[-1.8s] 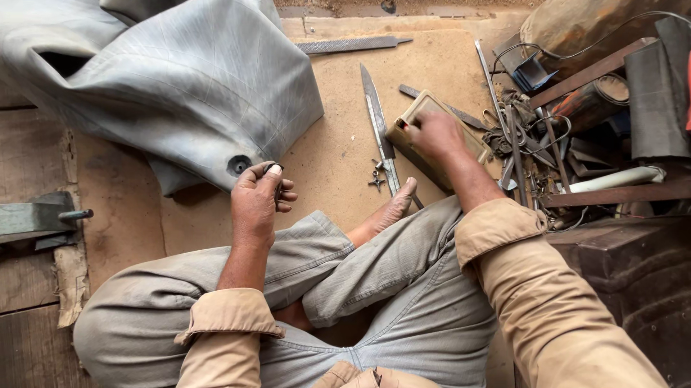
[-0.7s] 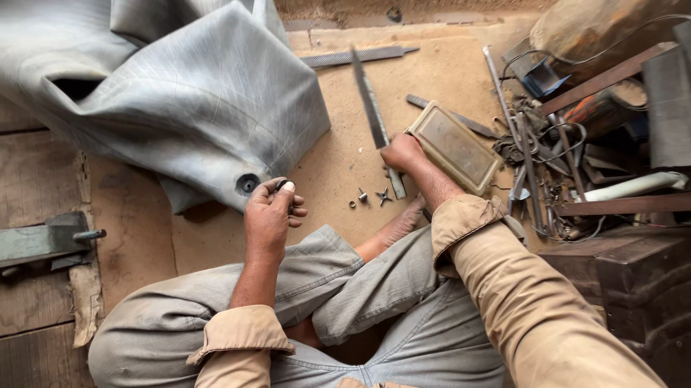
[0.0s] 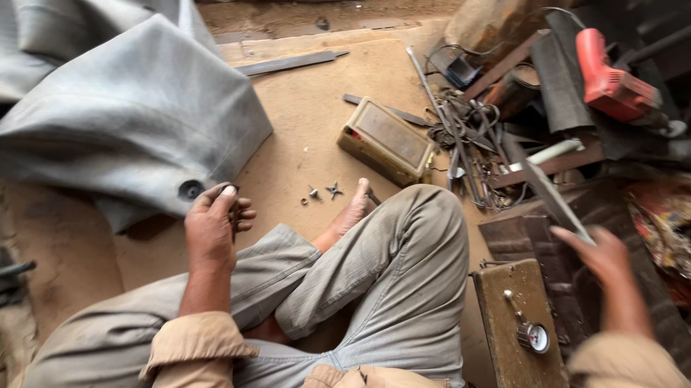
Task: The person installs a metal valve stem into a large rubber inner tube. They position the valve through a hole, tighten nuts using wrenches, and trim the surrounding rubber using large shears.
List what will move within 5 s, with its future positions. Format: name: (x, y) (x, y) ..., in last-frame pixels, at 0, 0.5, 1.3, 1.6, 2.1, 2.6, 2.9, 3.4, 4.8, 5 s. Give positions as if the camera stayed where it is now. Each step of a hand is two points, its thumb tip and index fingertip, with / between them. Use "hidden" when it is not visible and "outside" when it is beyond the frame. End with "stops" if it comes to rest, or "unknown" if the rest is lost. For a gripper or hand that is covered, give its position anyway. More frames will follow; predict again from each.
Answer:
large grey rubber inner tube: (124, 113) (124, 113) (102, 120) (84, 106) (84, 86) (91, 85) (87, 86) (78, 78) (177, 88) (178, 84)
flat metal file: (289, 63) (289, 63) (289, 63) (289, 63) (278, 49) (298, 51) (387, 67) (400, 133) stops
bent metal valve stem with rubber base: (231, 210) (137, 190) hidden hidden hidden hidden hidden hidden (212, 236) (227, 220)
left hand: (229, 190)/(230, 185) (138, 158)/(129, 169) (187, 180)/(164, 213) (144, 167)/(144, 192) (158, 162)/(155, 192) (159, 157)/(157, 189) (168, 161)/(171, 197) (9, 66)/(33, 77) (187, 180)/(203, 191) (198, 174)/(213, 185)
right hand: (555, 231)/(580, 246) (549, 166)/(548, 159) (298, 181)/(302, 171) (303, 176)/(308, 169) (281, 75)/(276, 53) (297, 63)/(302, 71) (398, 77)/(398, 69) (297, 135)/(301, 134) (295, 90)/(297, 74) (259, 191)/(257, 182)

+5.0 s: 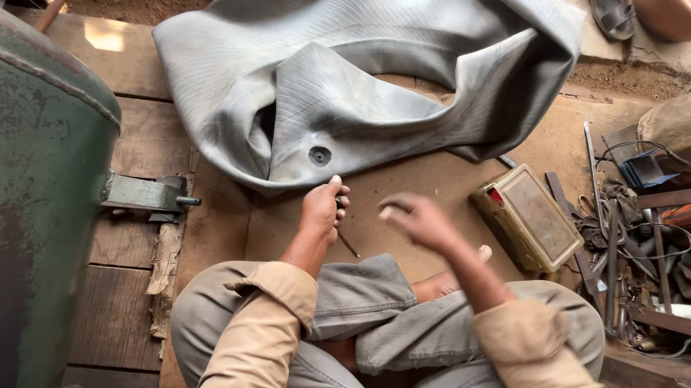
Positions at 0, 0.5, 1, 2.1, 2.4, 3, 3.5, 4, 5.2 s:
large grey rubber inner tube: (351, 97) (354, 97) (351, 93) (346, 86) (362, 117) (366, 113) (360, 115) (362, 112) (359, 110)
bent metal valve stem with rubber base: (342, 228) (382, 189) (386, 175) (389, 174) (416, 177) (401, 170) (405, 172) (397, 175) (448, 152)
left hand: (335, 179)/(342, 193) (332, 173)/(302, 138) (310, 173)/(298, 140) (288, 152)/(282, 138) (341, 208)/(340, 193) (367, 216)/(344, 172) (355, 211)/(331, 153) (331, 191)/(331, 145) (358, 198)/(357, 148)
right hand: (383, 216)/(382, 206) (383, 196)/(376, 196) (390, 176)/(379, 174) (395, 171)/(383, 175) (412, 167)/(404, 182) (402, 168)/(394, 174) (397, 172)/(398, 186) (393, 178)/(393, 175) (443, 160)/(448, 155)

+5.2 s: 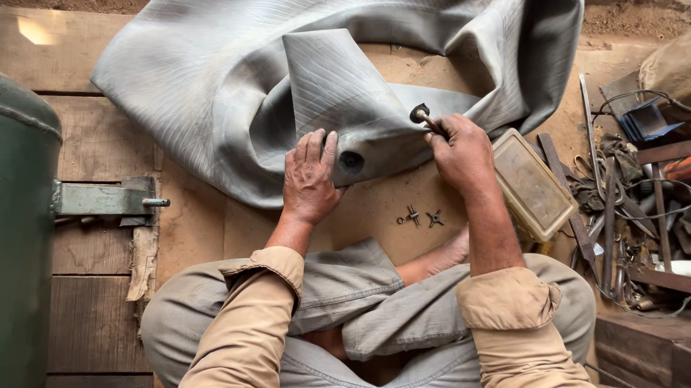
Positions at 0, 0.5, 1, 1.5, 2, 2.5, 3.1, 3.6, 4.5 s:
large grey rubber inner tube: (335, 86) (334, 87) (327, 85) (324, 84) (318, 87) (324, 86) (330, 97) (339, 79) (320, 93)
bent metal valve stem with rubber base: (434, 126) (432, 126) (425, 118) (364, 151) (355, 159) (362, 163) (369, 156) (407, 151) (413, 150)
left hand: (342, 183)/(333, 130) (350, 178)/(336, 134) (337, 162)/(332, 149) (323, 159)/(323, 156) (328, 169)/(327, 168) (333, 181)/(334, 180) (270, 159)/(236, 171) (230, 102)/(225, 130) (309, 167)/(282, 170)
right hand: (428, 136)/(434, 129) (425, 139)/(428, 130) (417, 129)/(424, 115) (367, 149)/(365, 148) (356, 157)/(365, 167) (355, 164)/(370, 167) (357, 164)/(374, 166) (416, 153)/(415, 151) (412, 155)/(419, 149)

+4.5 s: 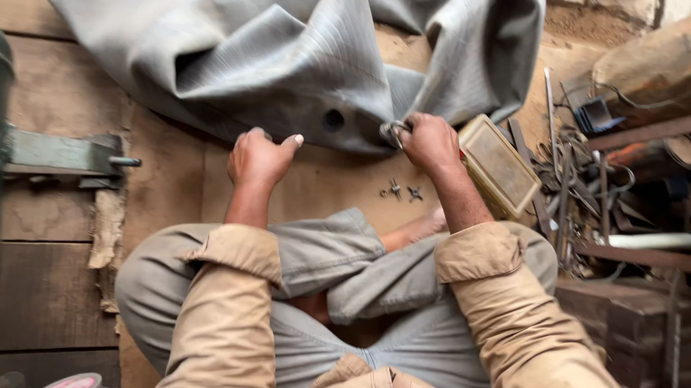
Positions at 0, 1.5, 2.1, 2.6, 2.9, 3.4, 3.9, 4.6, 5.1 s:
large grey rubber inner tube: (313, 65) (305, 78) (319, 70) (313, 63) (308, 68) (308, 65) (309, 65) (317, 70) (315, 64)
bent metal valve stem with rubber base: (399, 130) (439, 117) (404, 115) (381, 140) (376, 157) (372, 168) (379, 158) (362, 139) (353, 142)
left hand: (299, 141)/(268, 143) (305, 135)/(282, 140) (325, 121)/(298, 150) (324, 98)/(305, 129) (320, 105)/(309, 125) (315, 88)/(305, 110) (297, 119)/(297, 130) stops
right hand: (398, 135)/(404, 130) (435, 126)/(436, 123) (400, 124)/(402, 116) (389, 148)/(378, 142) (389, 161)/(377, 160) (379, 170)/(379, 173) (391, 164)/(379, 163) (353, 144)/(359, 154) (355, 147)/(354, 145)

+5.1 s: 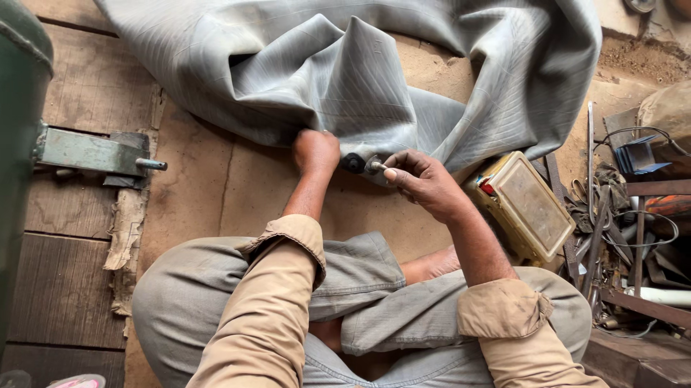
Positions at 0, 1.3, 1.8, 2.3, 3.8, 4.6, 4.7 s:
large grey rubber inner tube: (351, 75) (353, 57) stops
bent metal valve stem with rubber base: (385, 167) (412, 185) (373, 188) (370, 189) (373, 267) (356, 216) (366, 221)
large metal shears: hidden (647, 233) (647, 233) (645, 214) (367, 279) (444, 293) (454, 302)
left hand: (327, 131)/(321, 142) (406, 176)/(417, 180) (372, 172)/(377, 177) (372, 174)/(376, 179) (388, 251)/(391, 246) (366, 218)/(374, 222) (368, 225)/(377, 230)
right hand: (387, 173)/(385, 170) (420, 209)/(414, 188) (640, 248)/(633, 244) (665, 233)/(663, 227) (419, 229)/(426, 207) (404, 281)/(425, 290) (418, 285)/(443, 291)

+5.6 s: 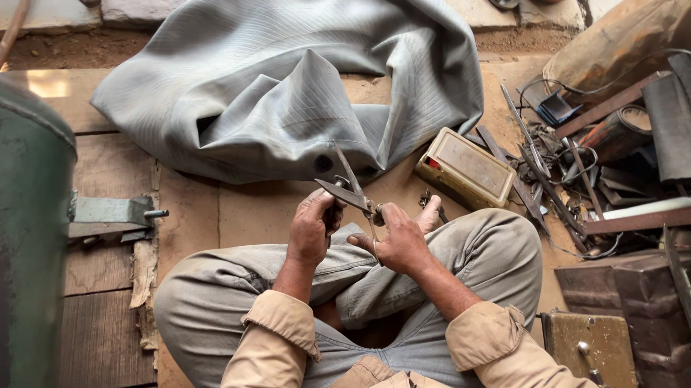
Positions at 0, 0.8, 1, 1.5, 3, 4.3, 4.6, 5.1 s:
bent metal valve stem with rubber base: (333, 210) (340, 214) (342, 215) (330, 219) (322, 213) (310, 214) (319, 195) (314, 186)
large metal shears: (360, 202) (358, 199) (361, 199) (360, 204) (360, 211) (350, 225) (354, 209) (354, 208)
left hand: (329, 194)/(339, 201) (335, 200)/(348, 199) (335, 195)/(346, 198) (327, 196)/(340, 195) (342, 208)/(343, 200) (329, 220)/(325, 217) (329, 203)/(302, 171) (343, 197)/(339, 192)
right hand: (350, 241)/(377, 219) (349, 233)/(377, 211) (349, 235)/(376, 216) (349, 237)/(380, 224) (352, 243)/(377, 217) (347, 262)/(369, 257) (354, 243)/(367, 252) (353, 241)/(365, 250)

